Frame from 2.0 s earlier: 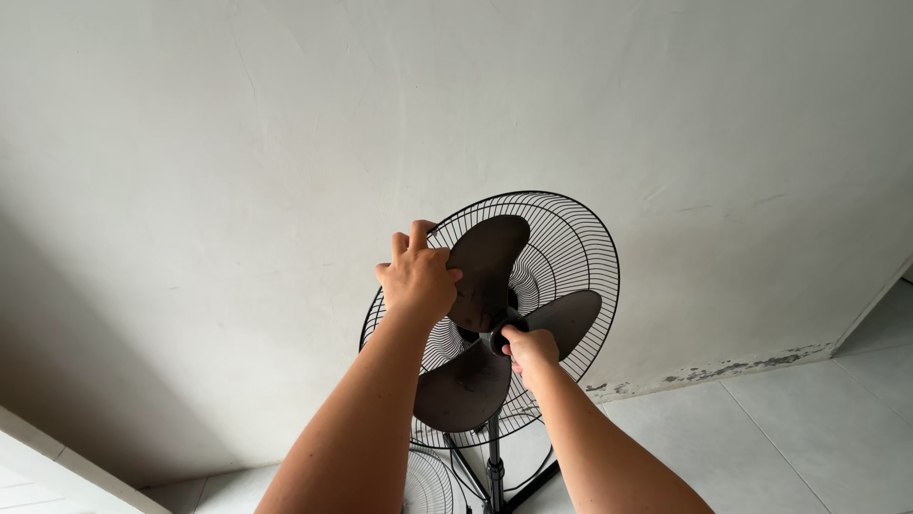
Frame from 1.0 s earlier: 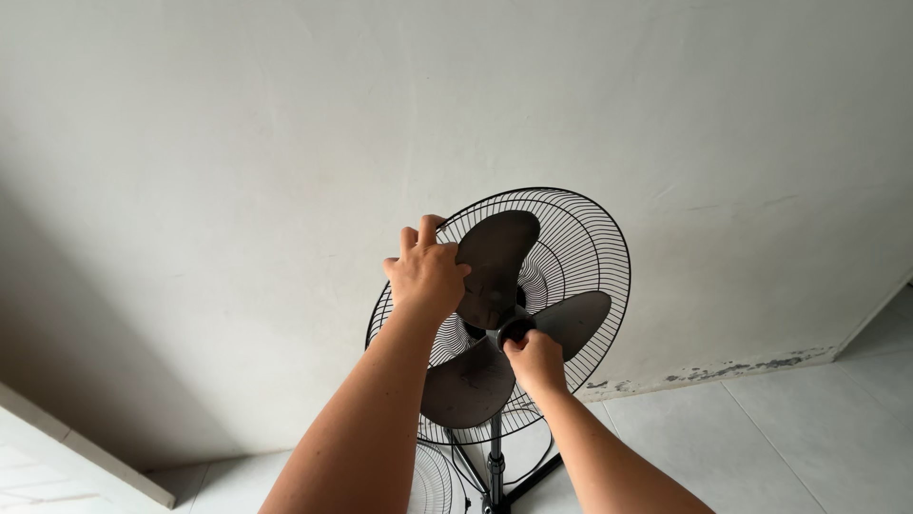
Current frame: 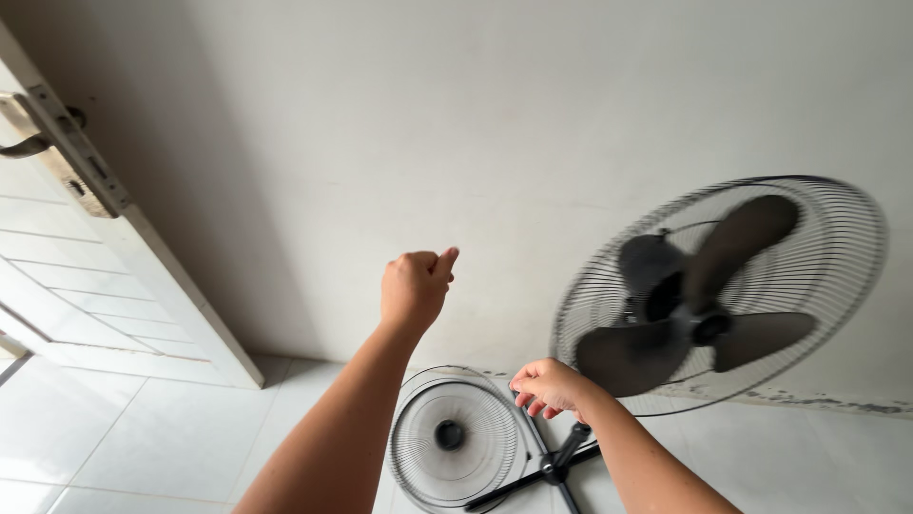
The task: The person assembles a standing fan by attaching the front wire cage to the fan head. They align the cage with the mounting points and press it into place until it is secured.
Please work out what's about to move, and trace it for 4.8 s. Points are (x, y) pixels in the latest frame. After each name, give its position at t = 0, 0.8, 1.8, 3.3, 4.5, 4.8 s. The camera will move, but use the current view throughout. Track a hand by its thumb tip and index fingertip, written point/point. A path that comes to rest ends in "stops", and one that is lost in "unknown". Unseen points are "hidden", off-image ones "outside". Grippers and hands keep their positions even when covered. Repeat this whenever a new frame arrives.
black wire front fan cage: (451, 434) (451, 434) (451, 434) (429, 441) (384, 443) (346, 434)
black plastic retaining ring: (456, 444) (456, 444) (456, 444) (418, 471) outside outside
left hand: (455, 255)/(443, 285) (371, 376)/(378, 378) (371, 395)/(336, 402) (364, 486)/(367, 492) (177, 435)/(201, 422) (109, 458)/(140, 435)
right hand: (516, 384)/(514, 390) (462, 408)/(463, 410) (413, 409)/(426, 390) (415, 453)/(423, 454) (330, 344)/(331, 370) (268, 290)/(258, 321)

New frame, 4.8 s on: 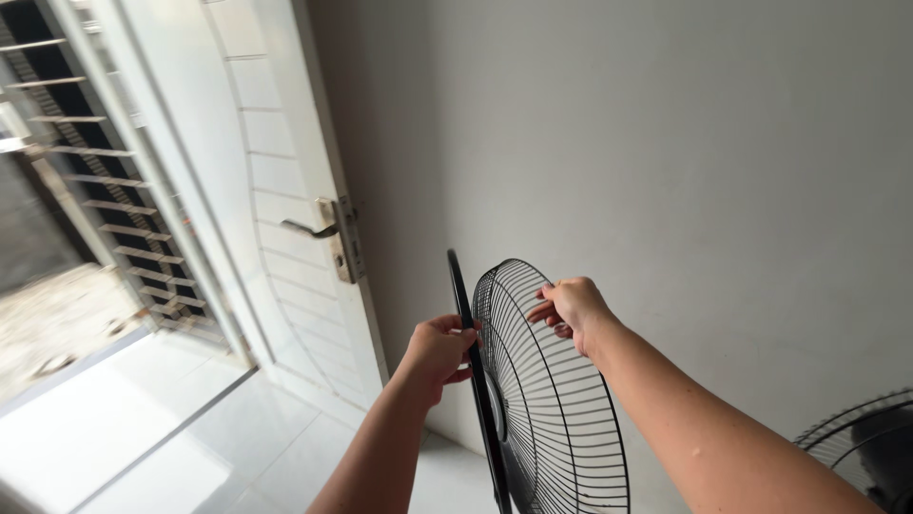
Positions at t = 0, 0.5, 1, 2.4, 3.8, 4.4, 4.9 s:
black wire front fan cage: (535, 397) (498, 349) (466, 317) (613, 341) (668, 378) (649, 375) (642, 380)
black plastic retaining ring: (479, 393) (451, 324) (430, 326) (612, 355) (677, 362) (664, 364) (650, 358)
left hand: (473, 331)/(481, 328) (451, 308)/(460, 310) (430, 318)/(439, 313) (661, 300)/(652, 293) (544, 199)/(522, 255) (507, 187)/(495, 265) (463, 198)/(466, 272)
right hand: (545, 286)/(535, 300) (503, 236)/(490, 250) (468, 199)/(454, 212) (580, 211)/(580, 217) (684, 220)/(688, 222) (645, 215)/(659, 230) (658, 215)/(659, 215)

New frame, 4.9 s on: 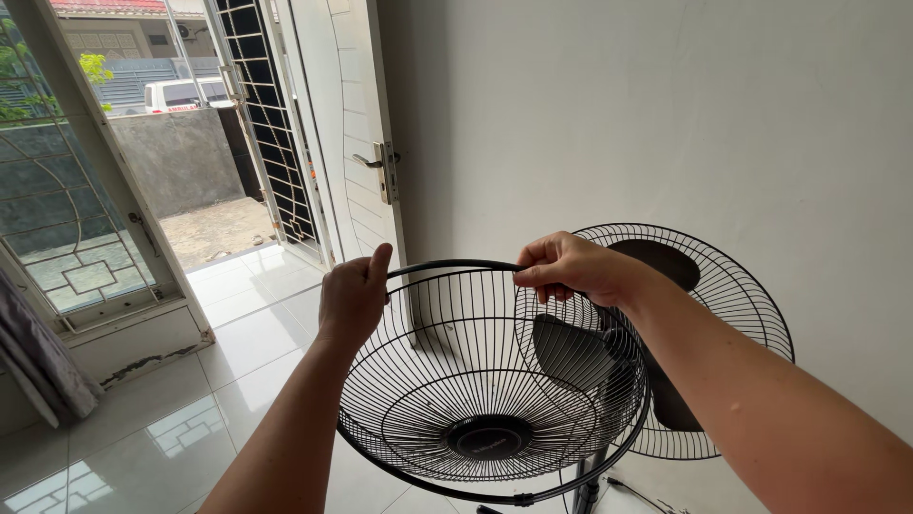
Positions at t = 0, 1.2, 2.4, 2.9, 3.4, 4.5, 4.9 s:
black wire front fan cage: (489, 400) (493, 401) (493, 387) (515, 374) (544, 291) (541, 309) (519, 236)
black plastic retaining ring: (492, 381) (502, 378) (495, 361) (512, 355) (536, 332) (537, 308) (499, 270)
left hand: (386, 245)/(383, 300) (354, 241)/(370, 287) (398, 238)/(397, 266) (388, 260)/(395, 268) (363, 292)/(377, 287) (358, 226)/(367, 223) (331, 233)/(338, 232)
right hand: (516, 280)/(523, 281) (591, 265)/(594, 282) (590, 263)/(610, 289) (652, 251)/(660, 277) (728, 225)/(732, 252) (732, 240)/(700, 260) (696, 273)/(663, 272)

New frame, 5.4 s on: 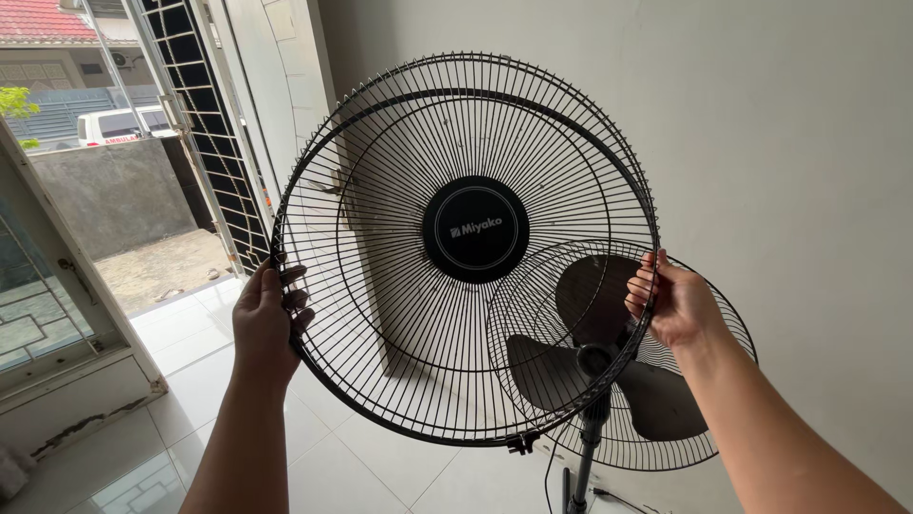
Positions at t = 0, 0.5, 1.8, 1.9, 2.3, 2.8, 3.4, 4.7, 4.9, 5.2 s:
black wire front fan cage: (472, 237) (473, 228) (487, 234) (486, 236) (488, 249) (478, 269) (462, 280) (459, 283) (455, 285) (468, 283)
black plastic retaining ring: (465, 268) (482, 267) (484, 290) (481, 293) (486, 312) (478, 321) (471, 324) (467, 293) (460, 281) (468, 276)
left hand: (270, 274)/(282, 258) (290, 290)/(297, 269) (287, 274)/(301, 257) (287, 276)/(300, 260) (290, 275)/(309, 275) (296, 308)/(307, 294) (327, 296)/(322, 325) (284, 326)/(301, 317) (275, 325)/(290, 318) (280, 320)/(298, 310)
right hand: (656, 254)/(652, 266) (688, 226)/(665, 215) (680, 253)/(654, 252) (676, 266)/(655, 258) (677, 271)/(652, 271) (656, 286)/(638, 275) (650, 280)/(633, 267) (659, 244)/(658, 294) (658, 244)/(652, 290) (673, 244)/(666, 293)

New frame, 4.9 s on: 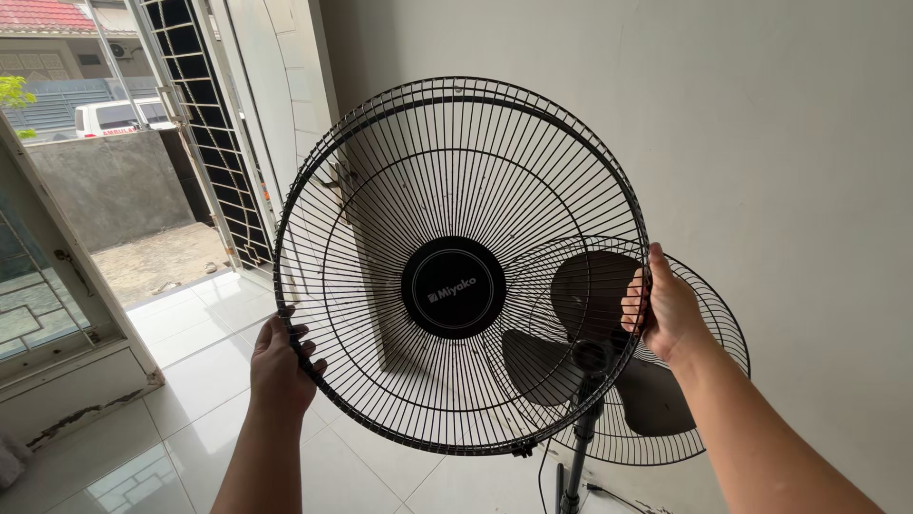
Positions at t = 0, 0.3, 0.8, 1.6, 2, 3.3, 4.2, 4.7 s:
black wire front fan cage: (455, 280) (468, 278) (469, 284) (453, 326) (431, 391) (359, 352) (356, 346) (382, 376)
black plastic retaining ring: (461, 276) (468, 271) (478, 280) (495, 277) (451, 334) (340, 461) (360, 378) (385, 386)
left hand: (276, 318)/(291, 311) (281, 313)/(299, 303) (294, 320)/(307, 307) (302, 318)/(318, 330) (263, 353)/(295, 392) (235, 412)/(216, 386) (172, 418)/(166, 397) (197, 437)/(184, 401)
right hand: (660, 240)/(653, 286) (674, 241)/(667, 290) (683, 238)/(679, 289) (582, 248)/(613, 295) (454, 345)/(499, 354) (453, 398)/(424, 358) (538, 350)/(522, 348) (541, 309)/(520, 314)

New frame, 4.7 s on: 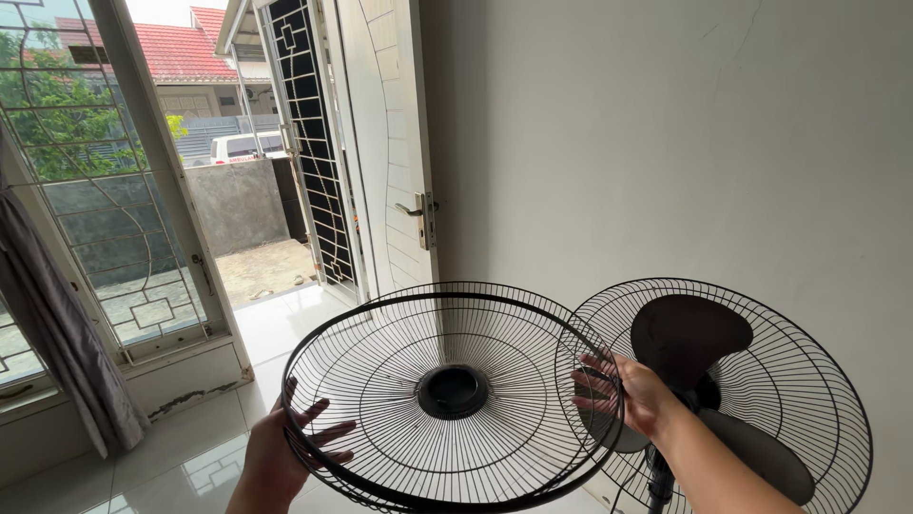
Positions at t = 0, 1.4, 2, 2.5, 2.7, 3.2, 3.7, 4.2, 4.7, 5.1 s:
black wire front fan cage: (451, 391) (478, 377) (501, 357) (523, 355) (528, 351) (541, 360) (555, 374) (571, 368) (593, 331) (602, 331)
black plastic retaining ring: (452, 401) (480, 398) (495, 369) (522, 367) (526, 364) (539, 376) (554, 388) (568, 381) (595, 347) (603, 344)
left hand: (296, 414)/(289, 383) (340, 393)/(329, 355) (370, 376)/(354, 326) (398, 361)/(385, 313) (400, 361)/(385, 311) (417, 353)/(396, 327) (420, 381)/(410, 359) (424, 360)/(423, 367) (456, 365)/(441, 336) (456, 368)/(446, 353)
right hand: (611, 352)/(589, 354) (648, 374)/(627, 360) (647, 378)/(646, 365) (670, 406)/(664, 376) (678, 407)/(674, 375) (697, 413)/(693, 380) (719, 425)/(712, 387) (736, 425)/(732, 385) (753, 408)/(760, 371) (763, 404)/(771, 367)

